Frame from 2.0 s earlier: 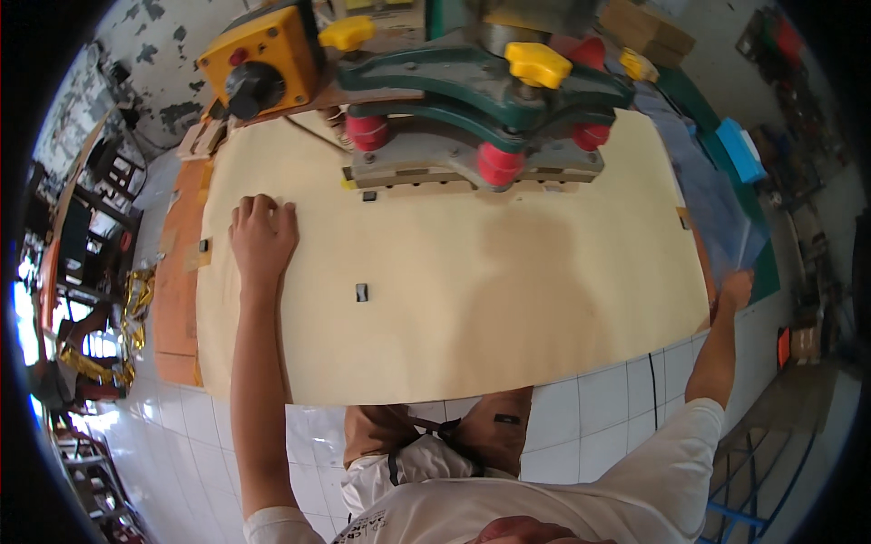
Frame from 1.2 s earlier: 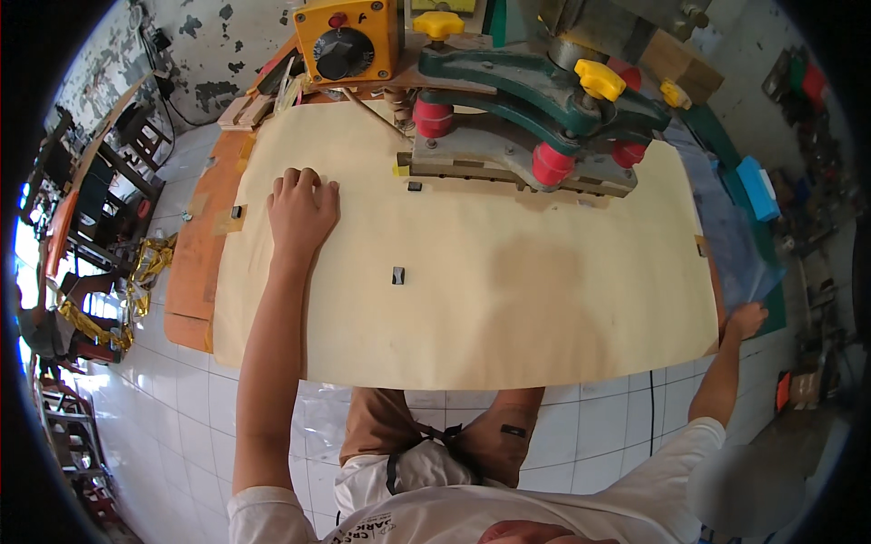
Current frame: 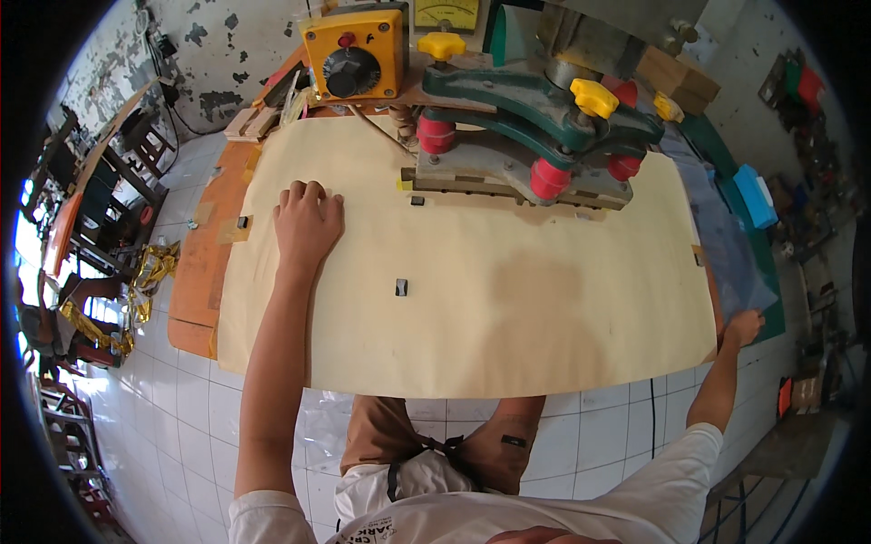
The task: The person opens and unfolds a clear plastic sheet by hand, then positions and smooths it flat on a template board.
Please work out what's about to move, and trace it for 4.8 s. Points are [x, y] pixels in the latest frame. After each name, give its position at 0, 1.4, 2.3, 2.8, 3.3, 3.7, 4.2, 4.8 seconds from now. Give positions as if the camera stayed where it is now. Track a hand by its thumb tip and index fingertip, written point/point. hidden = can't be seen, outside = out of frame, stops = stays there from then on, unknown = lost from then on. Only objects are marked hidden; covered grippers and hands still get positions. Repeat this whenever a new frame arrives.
clear plastic sheet: [738, 269] [754, 258] [745, 268] [739, 285] [724, 277] [730, 261] [769, 264] [668, 369]
left hand: [334, 199]/[321, 198] [332, 197]/[320, 197] [335, 196]/[324, 195] [332, 196]/[320, 197] [328, 196]/[317, 197] [328, 196]/[317, 196] [331, 196]/[320, 195] [346, 195]/[347, 202]
right hand: [751, 312]/[755, 315] [793, 253]/[794, 266] [784, 294]/[781, 288] [761, 310]/[762, 313] [758, 297]/[750, 301] [796, 225]/[789, 222] [835, 202]/[831, 209] [718, 305]/[705, 308]

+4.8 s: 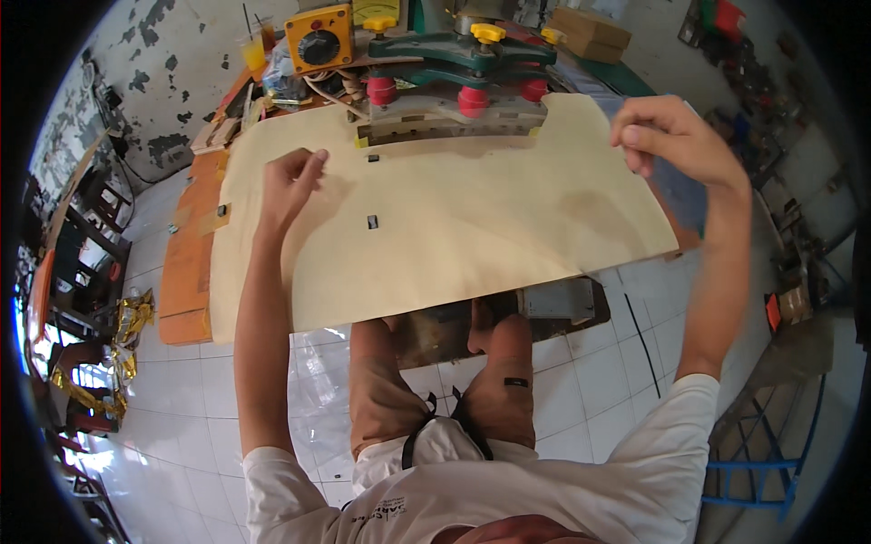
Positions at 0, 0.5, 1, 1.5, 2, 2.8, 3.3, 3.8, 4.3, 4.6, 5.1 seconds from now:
clear plastic sheet: [612, 204] [527, 234] [461, 248] [460, 242] [453, 245] [468, 250] [506, 224] [654, 206] [439, 264] [439, 265] [454, 251]
left hand: [318, 158]/[318, 170] [334, 194]/[450, 160] [392, 171]/[394, 178] [376, 176]/[378, 178] [379, 177]/[379, 182] [390, 170]/[388, 177] [394, 160]/[398, 184] [398, 160]/[398, 180] [404, 160]/[419, 187] [402, 158]/[415, 176] [404, 169]/[406, 173]
right hand: [626, 137]/[621, 148] [617, 110]/[599, 127] [528, 174]/[525, 179] [532, 162]/[531, 173] [537, 166]/[536, 175] [534, 174]/[535, 178] [665, 157]/[662, 172] [711, 106]/[719, 113] [427, 185]/[443, 184] [399, 187]/[413, 189] [515, 188]/[522, 176]

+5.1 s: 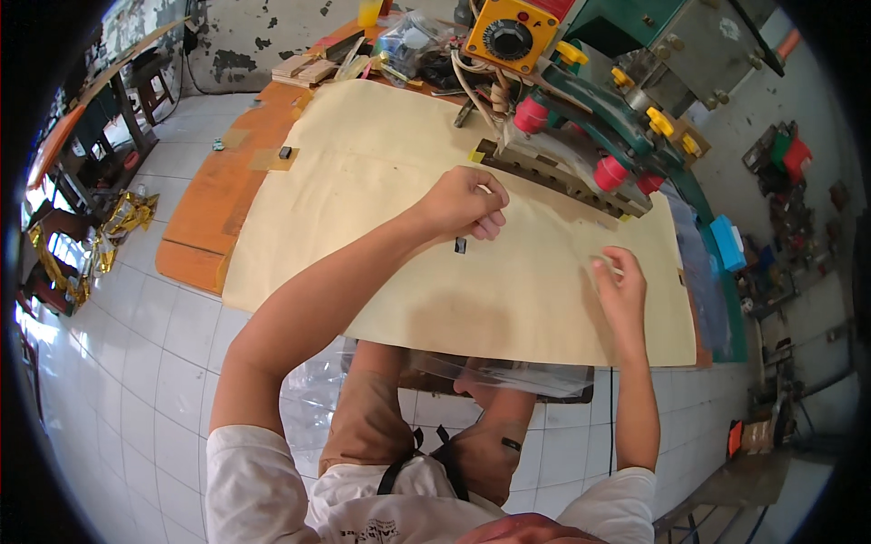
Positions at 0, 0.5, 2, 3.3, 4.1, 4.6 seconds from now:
left hand: [505, 202]/[503, 206] [506, 183]/[508, 183] [470, 198]/[456, 184] [469, 213]/[468, 195] stops
right hand: [595, 264]/[603, 254] [624, 285]/[625, 274] [595, 251]/[605, 265] [606, 251]/[613, 261] stops

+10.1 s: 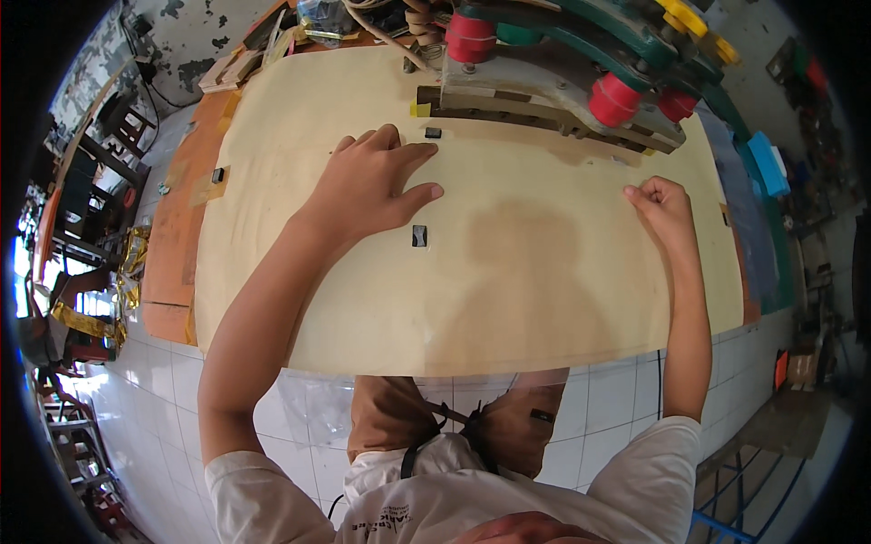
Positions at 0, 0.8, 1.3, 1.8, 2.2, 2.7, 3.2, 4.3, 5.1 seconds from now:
clear plastic sheet: [525, 258] [525, 257] [525, 257] [523, 256] [523, 255] [542, 246] [540, 246] [536, 258] [528, 257]

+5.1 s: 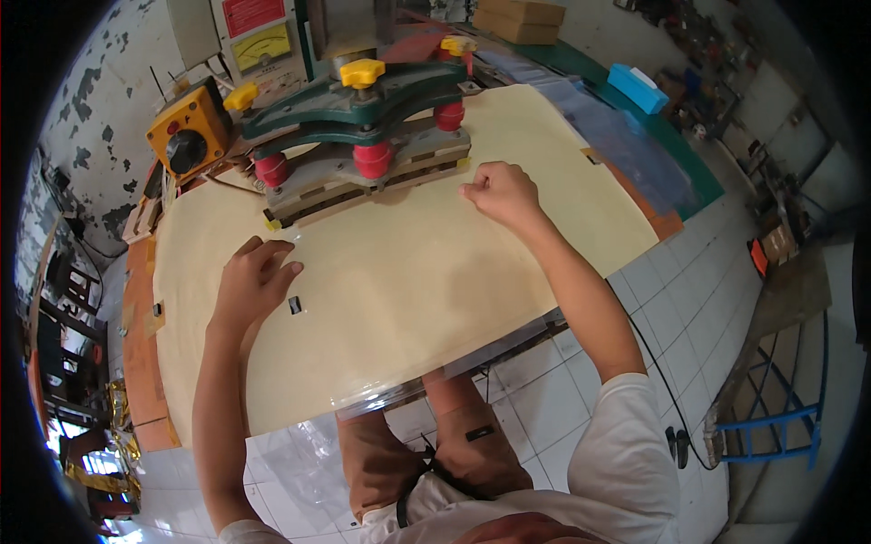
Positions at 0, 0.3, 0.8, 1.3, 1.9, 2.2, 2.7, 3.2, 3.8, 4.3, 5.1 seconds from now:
long clear plastic sheet: hidden hidden [634, 155] [621, 132] [673, 52] [659, 198] [578, 264] [536, 212] [308, 228] [448, 229] [547, 174]
left hand: [293, 270]/[286, 252] [290, 268]/[285, 249] [286, 269]/[284, 250] [287, 267]/[284, 251] [283, 254]/[276, 248] [531, 182]/[531, 76] [493, 189]/[461, 179] [158, 283]/[112, 224] [92, 260]/[86, 268] [156, 302]/[163, 308] [210, 289]/[217, 283]
right hand: [464, 191]/[481, 197] [468, 191]/[482, 194] [594, 135]/[613, 127] [625, 101]/[627, 103] [725, 35]/[714, 25] [654, 116]/[633, 111] [676, 282]/[685, 253] [720, 203]/[744, 190] [610, 134]/[593, 135] [723, 96]/[729, 112] [768, 147]/[767, 154]

